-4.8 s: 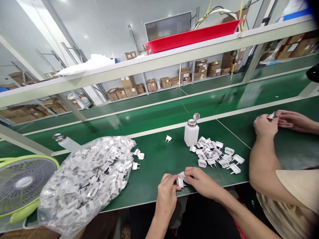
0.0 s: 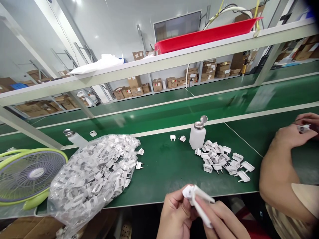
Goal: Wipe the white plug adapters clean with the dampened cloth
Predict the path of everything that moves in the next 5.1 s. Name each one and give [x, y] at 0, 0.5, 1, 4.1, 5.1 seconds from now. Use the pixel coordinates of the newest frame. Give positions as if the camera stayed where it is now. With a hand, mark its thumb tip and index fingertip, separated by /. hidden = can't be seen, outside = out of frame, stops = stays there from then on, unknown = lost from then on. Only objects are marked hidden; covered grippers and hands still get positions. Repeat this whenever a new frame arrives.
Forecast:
white plug adapter: [188, 193] [202, 188] [201, 186] hidden hidden
white plug adapter: [139, 165] [139, 165] [139, 165] [166, 181] [165, 180]
white cleaning cloth: hidden [212, 189] [215, 198] hidden [199, 125]
left hand: [191, 198]/[192, 190] [210, 193]/[215, 198] [210, 192]/[209, 192] [165, 177]/[169, 172] [167, 188]/[170, 172]

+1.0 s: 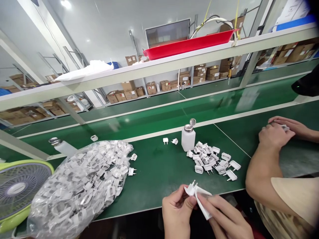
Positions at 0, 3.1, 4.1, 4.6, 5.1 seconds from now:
white plug adapter: [131, 171] [157, 187] [156, 187] stops
white cleaning cloth: [203, 200] hidden [189, 129] [182, 148] [188, 153]
left hand: [198, 195]/[198, 195] [158, 182]/[162, 178] [160, 194]/[163, 177] [159, 189]/[164, 178] [160, 189]/[165, 180]

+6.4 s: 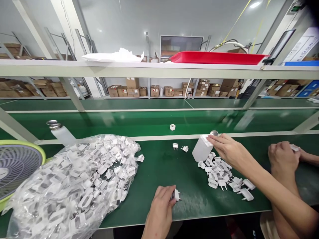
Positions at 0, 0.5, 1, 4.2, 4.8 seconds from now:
white plug adapter: [175, 195] [175, 196] [176, 196] [148, 194] [147, 198]
white cleaning cloth: [207, 139] [207, 140] [207, 140] [152, 201] [149, 200]
left hand: [173, 198]/[179, 189] [173, 198]/[179, 188] [173, 198]/[179, 188] [142, 195]/[149, 191] [140, 198]/[149, 194]
right hand: [215, 145]/[207, 139] [214, 146]/[206, 139] [215, 146]/[205, 139] [149, 212]/[147, 198] [151, 210]/[145, 202]

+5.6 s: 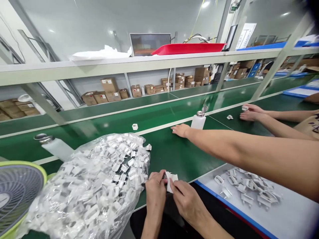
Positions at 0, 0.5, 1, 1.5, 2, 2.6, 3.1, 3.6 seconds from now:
white plug adapter: [165, 178] [165, 173] [165, 174] [165, 171] [164, 171] [165, 172] [166, 173] [168, 174]
white cleaning cloth: [171, 181] [169, 172] [170, 175] [167, 169] [167, 171] [171, 175] [167, 168] [173, 168]
right hand: [176, 191]/[166, 180] [172, 179]/[164, 175] [174, 182]/[165, 176] [170, 172]/[166, 177] [172, 175]/[165, 178] [174, 185]/[165, 173] [171, 172]/[167, 175] [175, 168]/[177, 176]

